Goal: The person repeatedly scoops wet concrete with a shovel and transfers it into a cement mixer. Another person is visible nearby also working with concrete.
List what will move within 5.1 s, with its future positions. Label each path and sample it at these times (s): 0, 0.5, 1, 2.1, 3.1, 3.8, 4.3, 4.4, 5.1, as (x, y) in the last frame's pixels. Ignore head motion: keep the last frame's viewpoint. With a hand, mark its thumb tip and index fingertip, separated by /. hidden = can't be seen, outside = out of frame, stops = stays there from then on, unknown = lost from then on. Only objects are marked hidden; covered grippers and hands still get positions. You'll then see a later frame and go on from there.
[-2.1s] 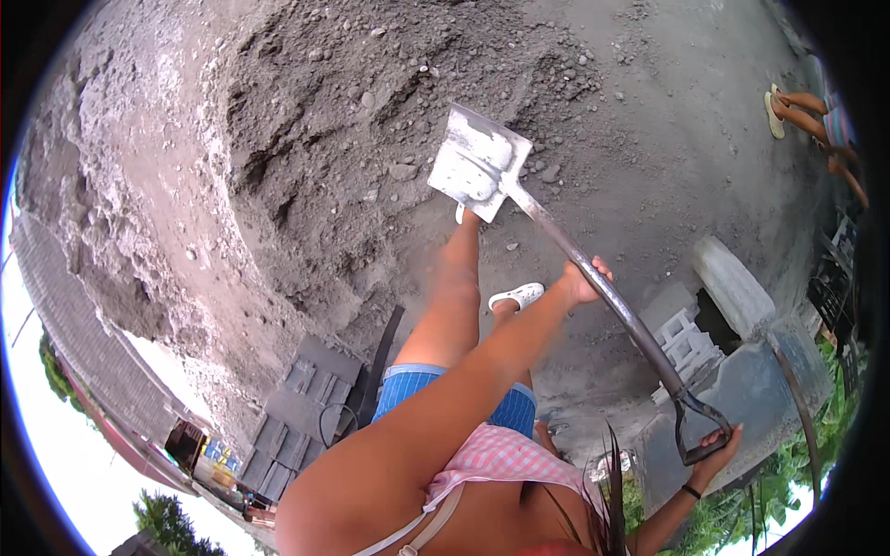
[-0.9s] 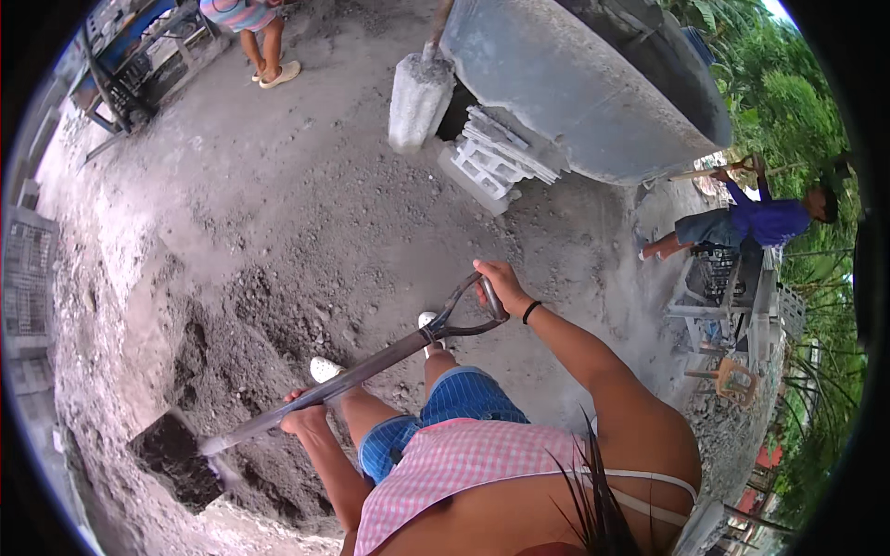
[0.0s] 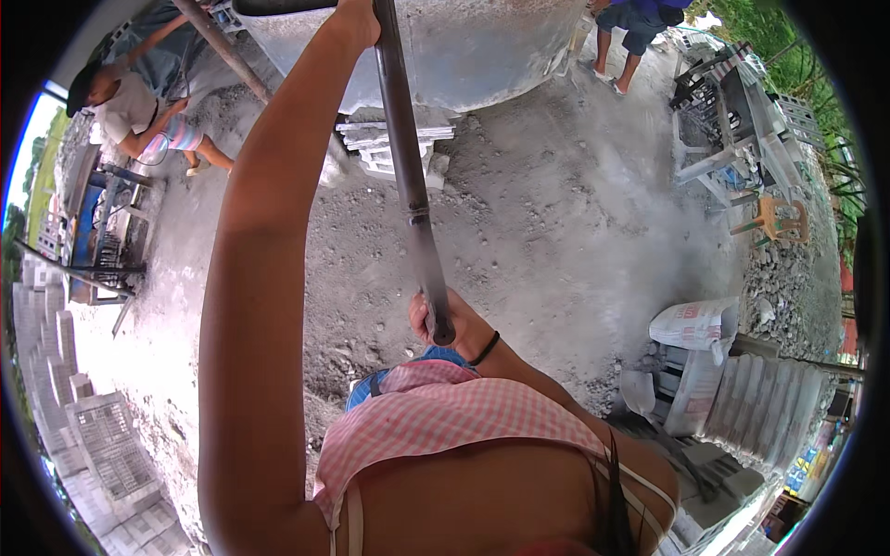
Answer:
metal shovel with D-handle: (394, 83) (268, 304) (352, 479) (218, 471) (318, 407) (288, 221) (415, 56) (405, 87) (322, 460)
left hand: outside/(383, 13) (237, 298)/(239, 305) (373, 490)/(371, 492) (254, 492)/(252, 495) (347, 416)/(342, 415) (248, 209)/(267, 196) (379, 25)/(408, 41) (374, 66)/(406, 71) (306, 473)/(309, 474)
right hand: (425, 285)/(425, 302) (489, 233)/(487, 248) (310, 362)/(321, 358) unknown

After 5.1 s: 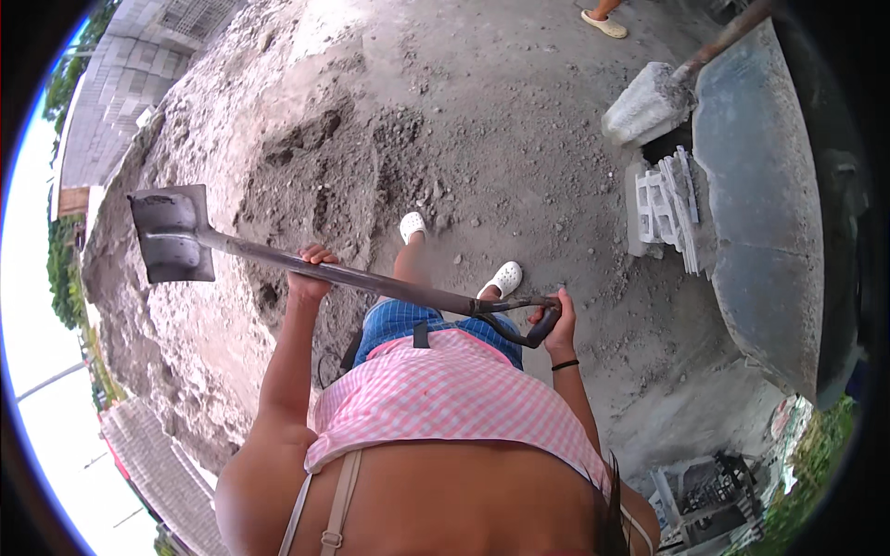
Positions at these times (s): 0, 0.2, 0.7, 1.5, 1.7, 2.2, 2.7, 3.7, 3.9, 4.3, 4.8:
metal shovel with D-handle: (328, 272) (317, 276) (444, 213) (304, 193) (308, 196) (370, 218) (654, 161) (702, 162) (430, 166) (230, 240) (326, 248)
left hand: (300, 247)/(301, 255) (297, 268)/(299, 268) (446, 216)/(448, 206) (302, 224)/(308, 209) (297, 222)/(300, 218) (336, 223)/(349, 219) (609, 63)/(662, 103) outside (324, 113)/(333, 110) (217, 264)/(216, 255) (328, 250)/(327, 247)
right hand: (563, 289)/(547, 303) (532, 267)/(513, 293) (655, 221)/(628, 262) (335, 137)/(338, 147) (326, 132)/(334, 142) (533, 224)/(529, 240) (641, 419)/(627, 417) (733, 399)/(711, 388) (737, 317)/(705, 314) (438, 117)/(435, 146) (470, 174)/(458, 204)

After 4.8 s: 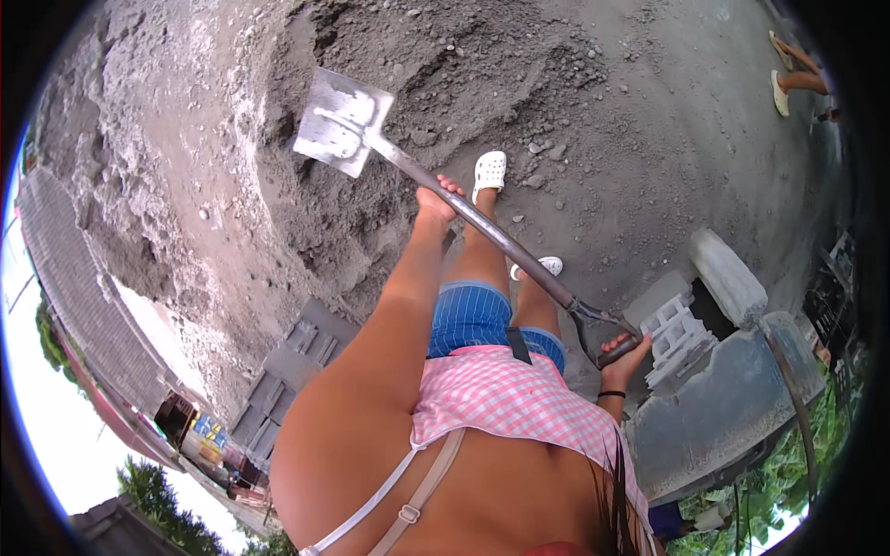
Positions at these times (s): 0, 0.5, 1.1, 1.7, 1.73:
metal shovel with D-handle: (453, 202) (568, 166) (493, 164) (619, 357) (634, 374)
left hand: (437, 177)/(443, 180) (554, 161)/(562, 159) (459, 146)/(466, 145) (562, 225)/(569, 234) (589, 231)/(598, 241)
right hand: (654, 340)/(627, 345) (749, 310)/(723, 315) (655, 276)/(632, 279) (672, 443)/(656, 436) (675, 455)/(660, 446)

